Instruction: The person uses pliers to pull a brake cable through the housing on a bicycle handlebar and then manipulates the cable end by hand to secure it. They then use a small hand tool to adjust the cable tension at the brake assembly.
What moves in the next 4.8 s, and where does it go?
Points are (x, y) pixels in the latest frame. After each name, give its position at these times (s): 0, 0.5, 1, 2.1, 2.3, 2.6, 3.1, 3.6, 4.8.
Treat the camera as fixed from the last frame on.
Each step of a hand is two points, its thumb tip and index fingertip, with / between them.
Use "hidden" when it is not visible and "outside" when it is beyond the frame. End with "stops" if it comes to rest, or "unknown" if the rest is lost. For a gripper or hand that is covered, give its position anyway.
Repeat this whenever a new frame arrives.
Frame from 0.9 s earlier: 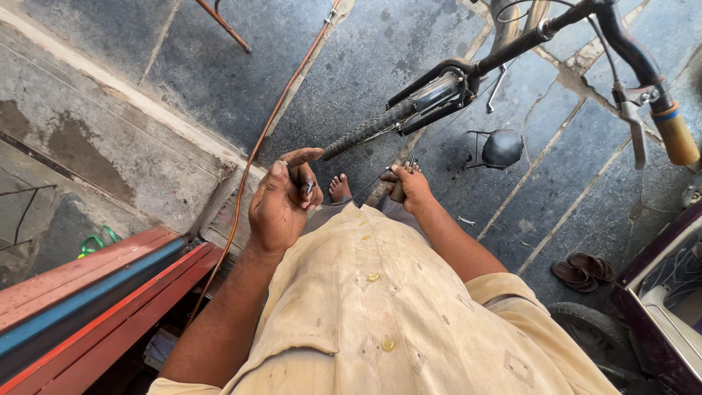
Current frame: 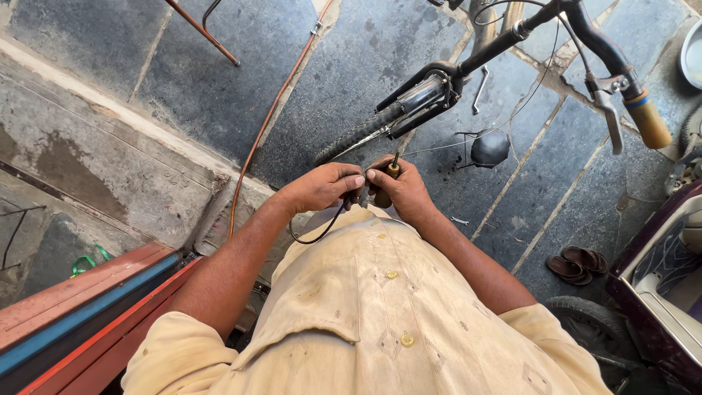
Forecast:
wooden-handled screwdriver: (387, 183) (391, 182) (408, 174) (396, 168) (395, 164) (395, 158) (375, 151) (369, 146) (379, 137)
black brake cable housing: (313, 240) (312, 232) (312, 229) (315, 228) (316, 230) (313, 231) (313, 225) (311, 222) (318, 220)
thin silver brake wire: (439, 147) (437, 146) (448, 137) (437, 127) hidden hidden hidden hidden hidden
left hand: (362, 179)/(359, 193) (366, 173)/(358, 189) (365, 168)/(356, 186) (361, 161)/(361, 178) (360, 159)/(359, 178) (352, 160)/(355, 176) (342, 148)/(346, 167) (339, 142)/(349, 159) (341, 138)/(350, 148)
right hand: (370, 172)/(371, 172) (382, 168)/(378, 166) (394, 151)/(394, 153) (385, 141)/(384, 148) (378, 142)/(382, 147) (379, 129)/(383, 138) (359, 127)/(364, 134) (352, 117)/(357, 126) (351, 134)/(354, 133)

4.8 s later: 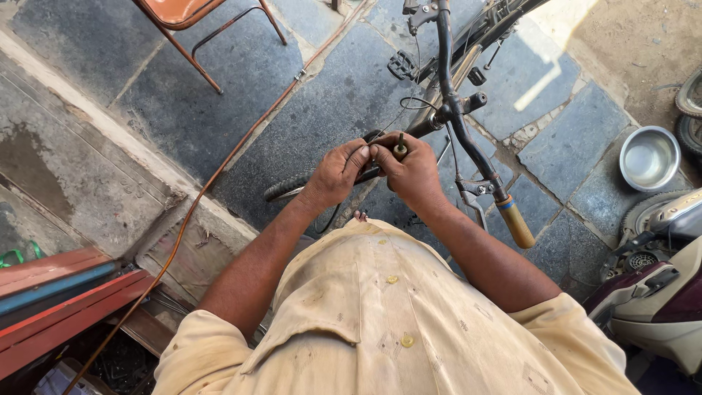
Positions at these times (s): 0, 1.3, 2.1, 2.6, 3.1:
wooden-handled screwdriver: (399, 154) hidden outside outside outside
black brake cable housing: (330, 221) (574, 242) (491, 156) (534, 141) (489, 128)
thin silver brake wire: hidden outside (626, 333) (632, 325) (547, 300)
left hand: (366, 148)/(369, 161) outside/(688, 385) (546, 262)/(547, 254) (566, 241)/(573, 236) (511, 252)/(520, 248)
right hand: (376, 146)/(377, 147) outside outside outside (631, 383)/(631, 385)

